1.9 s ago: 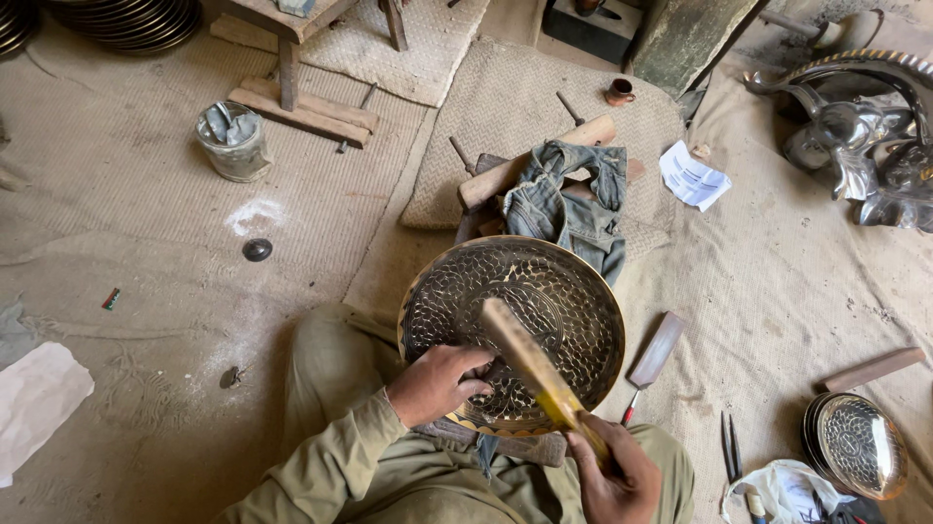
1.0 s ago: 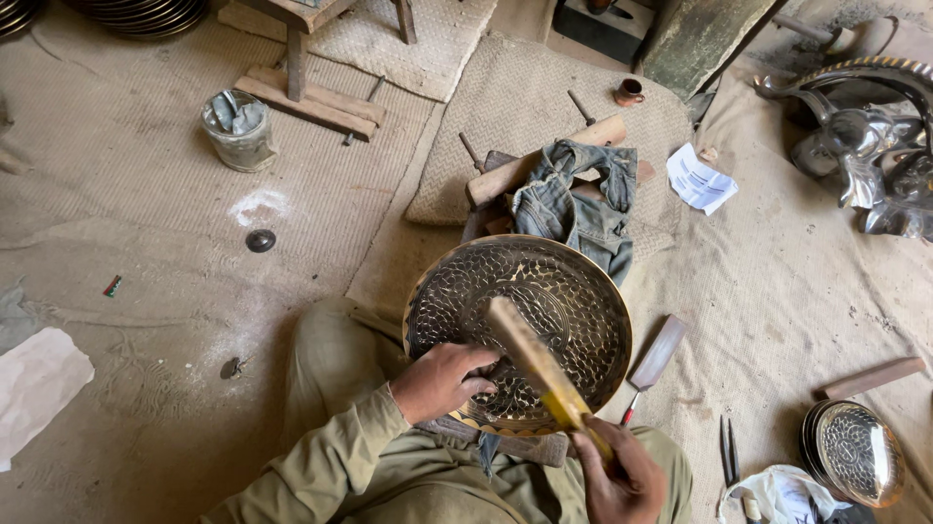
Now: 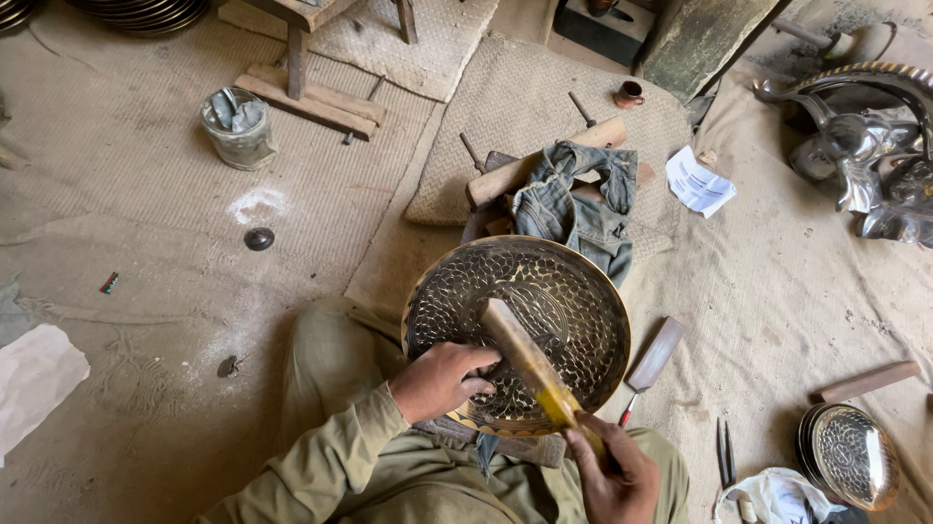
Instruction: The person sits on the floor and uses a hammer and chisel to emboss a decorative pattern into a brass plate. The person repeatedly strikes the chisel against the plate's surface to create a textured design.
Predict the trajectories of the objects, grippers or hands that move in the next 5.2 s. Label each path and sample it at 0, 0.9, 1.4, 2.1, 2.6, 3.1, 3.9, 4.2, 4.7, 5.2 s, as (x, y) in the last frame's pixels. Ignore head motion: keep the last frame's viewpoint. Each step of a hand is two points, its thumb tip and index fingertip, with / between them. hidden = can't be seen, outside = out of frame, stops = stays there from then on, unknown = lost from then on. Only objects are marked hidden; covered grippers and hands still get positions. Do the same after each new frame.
wooden mallet stick with yellow band: (542, 376) (552, 373) (564, 369) (568, 377) (540, 380) (545, 378) stops
right hand: (573, 437)/(581, 422) (577, 438)/(586, 421) (585, 437)/(595, 422) (570, 442)/(596, 407) stops

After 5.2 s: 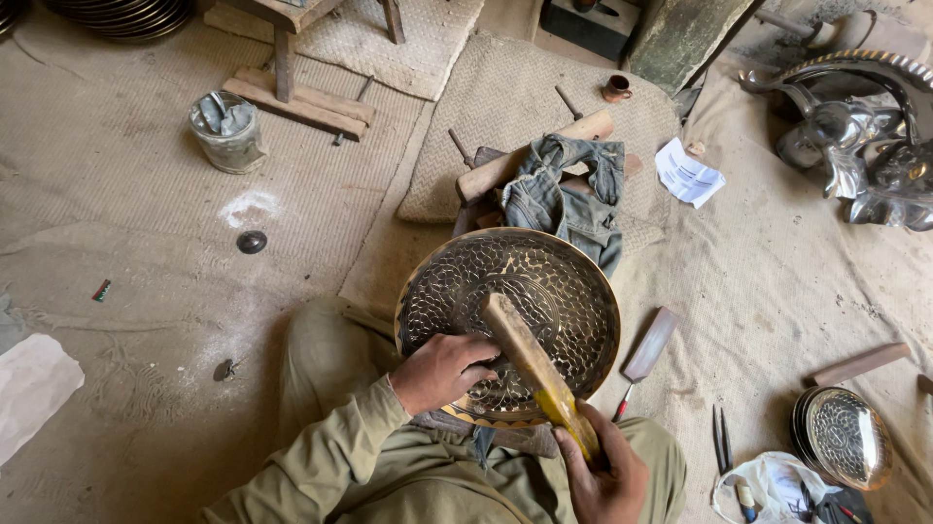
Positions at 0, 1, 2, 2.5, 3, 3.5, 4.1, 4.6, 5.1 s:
engraved brass plate: (507, 327) (507, 327) (507, 327) (507, 327) (507, 327) (507, 336) (515, 329) (545, 332) (529, 307)
wooden mallet stick with yellow band: (542, 374) (562, 371) (546, 370) (567, 373) (542, 377) (613, 380) (668, 392) (678, 402) (637, 406)
small metal chisel: (490, 358) (499, 359) (493, 353) (501, 358) (489, 355) (373, 313) (384, 347) (361, 342) (476, 351)
left hand: (497, 380)/(503, 353) (496, 378)/(498, 354) (496, 377)/(501, 352) (493, 375)/(499, 349) (494, 374)/(501, 347) (389, 324)/(381, 311) (398, 359)/(391, 340) (390, 349)/(380, 328) (492, 375)/(490, 353)
right hand: (562, 434)/(584, 406) (571, 432)/(592, 404) (563, 433)/(586, 409) (567, 428)/(592, 402) (559, 434)/(584, 407) (566, 421)/(590, 416) (590, 403)/(620, 397) (606, 414)/(629, 411) (576, 436)/(599, 416)

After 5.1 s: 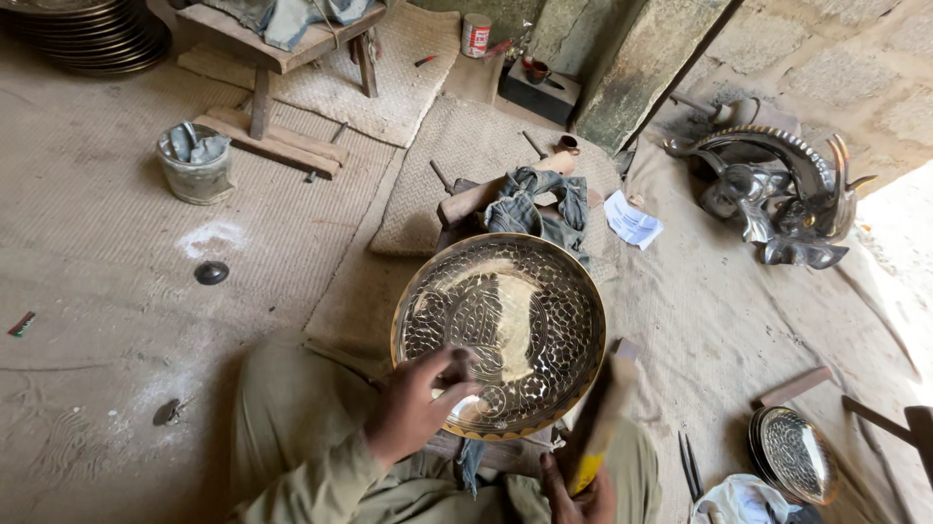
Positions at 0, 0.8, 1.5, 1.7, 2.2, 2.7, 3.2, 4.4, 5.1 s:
wooden mallet stick with yellow band: (604, 425) (597, 388) (574, 380) (580, 378) (558, 368) (556, 370) (575, 378) (566, 375) (566, 376)
small metal chisel: (459, 364) (512, 365) (516, 363) (519, 362) (515, 362) (513, 365) (525, 364) stops
left hand: (475, 388)/(473, 366) (515, 386)/(519, 357) (514, 380)/(519, 361) (514, 382)/(520, 356) (516, 380)/(516, 360) (520, 380)/(524, 359) stops
right hand: (549, 461)/(570, 440) (591, 421)/(609, 404) (605, 426)/(607, 406) (599, 420)/(605, 400) (595, 425)/(601, 398) (592, 428)/(600, 399) (594, 428)/(605, 397) (604, 427)/(607, 407) (600, 434)/(606, 407)

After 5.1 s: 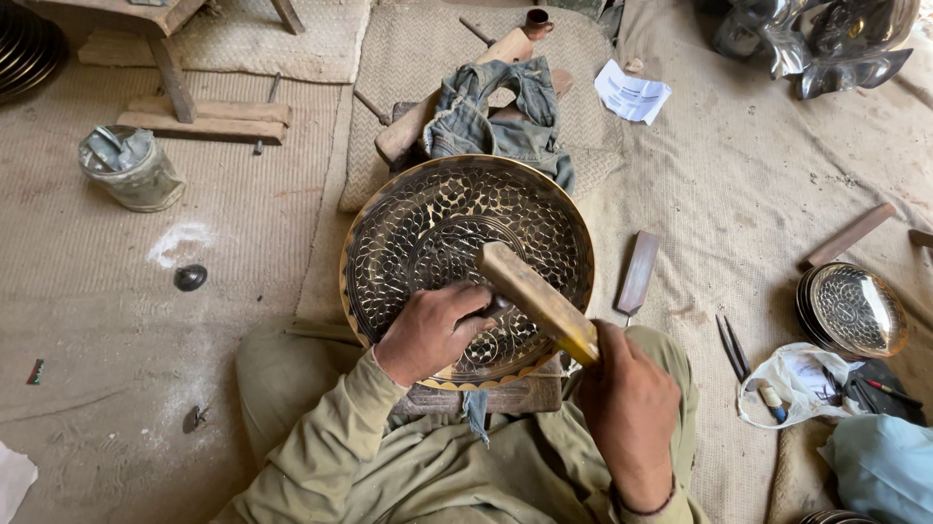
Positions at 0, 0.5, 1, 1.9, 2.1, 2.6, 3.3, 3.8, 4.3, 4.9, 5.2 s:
engraved brass plate: (468, 272) (468, 272) (462, 278) (447, 273) stops
wooden mallet stick with yellow band: (544, 307) (568, 331) (616, 417) (542, 295) (540, 306) (545, 294) (578, 272) (551, 299) (556, 314) (599, 276) (580, 296)
right hand: (593, 361)/(593, 331) (577, 361)/(582, 334) (522, 392)/(535, 385) (602, 326)/(598, 302) (608, 324)/(605, 312) (616, 324)/(609, 309) (622, 322)/(615, 302) (619, 331)/(618, 316) (628, 339)/(621, 325) (643, 332)/(636, 312) (636, 347)/(638, 331)

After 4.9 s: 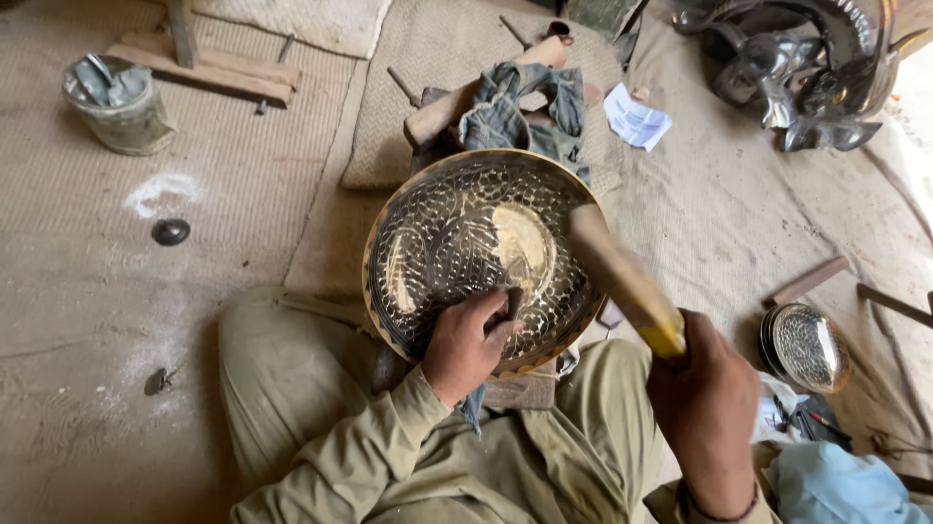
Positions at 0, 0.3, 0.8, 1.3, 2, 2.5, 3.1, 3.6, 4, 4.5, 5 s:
wooden mallet stick with yellow band: (630, 287) (607, 302) (629, 325) (614, 288) (584, 317) (601, 297) (617, 289) (591, 318) (616, 282) (592, 321) (596, 317)
right hand: (666, 343)/(661, 324) (655, 356)/(659, 342) (630, 367)/(642, 343) (645, 334)/(647, 316) (651, 337)/(651, 326) (655, 336)/(652, 329) (663, 339)/(656, 325) (662, 338)/(656, 320) (663, 333)/(668, 327) (656, 345)/(651, 336) (659, 338)/(657, 327)

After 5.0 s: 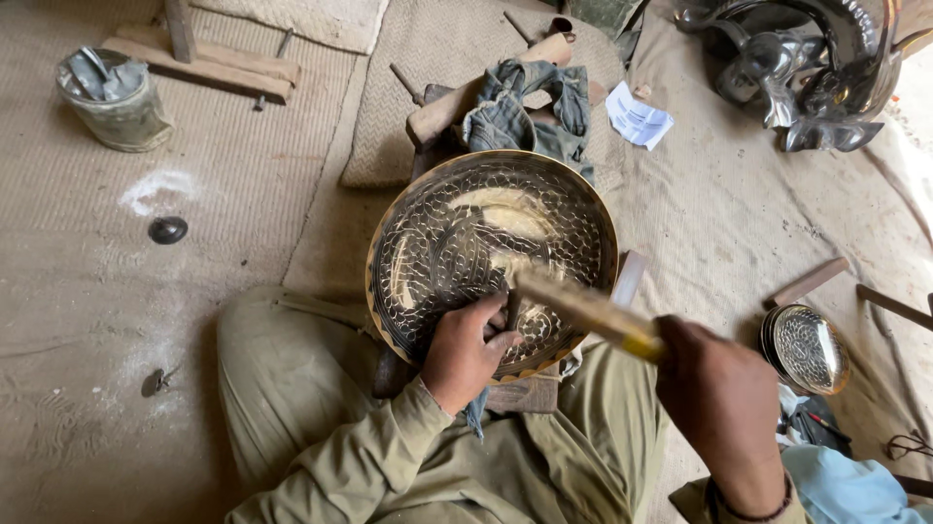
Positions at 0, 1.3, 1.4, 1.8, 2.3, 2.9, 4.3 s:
engraved brass plate: (493, 266) (493, 266) (493, 266) (493, 266) (493, 266) (501, 270) (499, 286)
wooden mallet stick with yellow band: (596, 317) (631, 288) (593, 325) (661, 322) (600, 350) (600, 307) (594, 313)
small metal chisel: (512, 310) (511, 308) (511, 314) (483, 307) (509, 317) (503, 323) (513, 327)
right hand: (660, 340)/(658, 329) (669, 344)/(657, 323) (661, 345)/(655, 333) (667, 379)/(677, 352) (611, 398)/(628, 350) (656, 334)/(625, 284) (664, 343)/(636, 292)

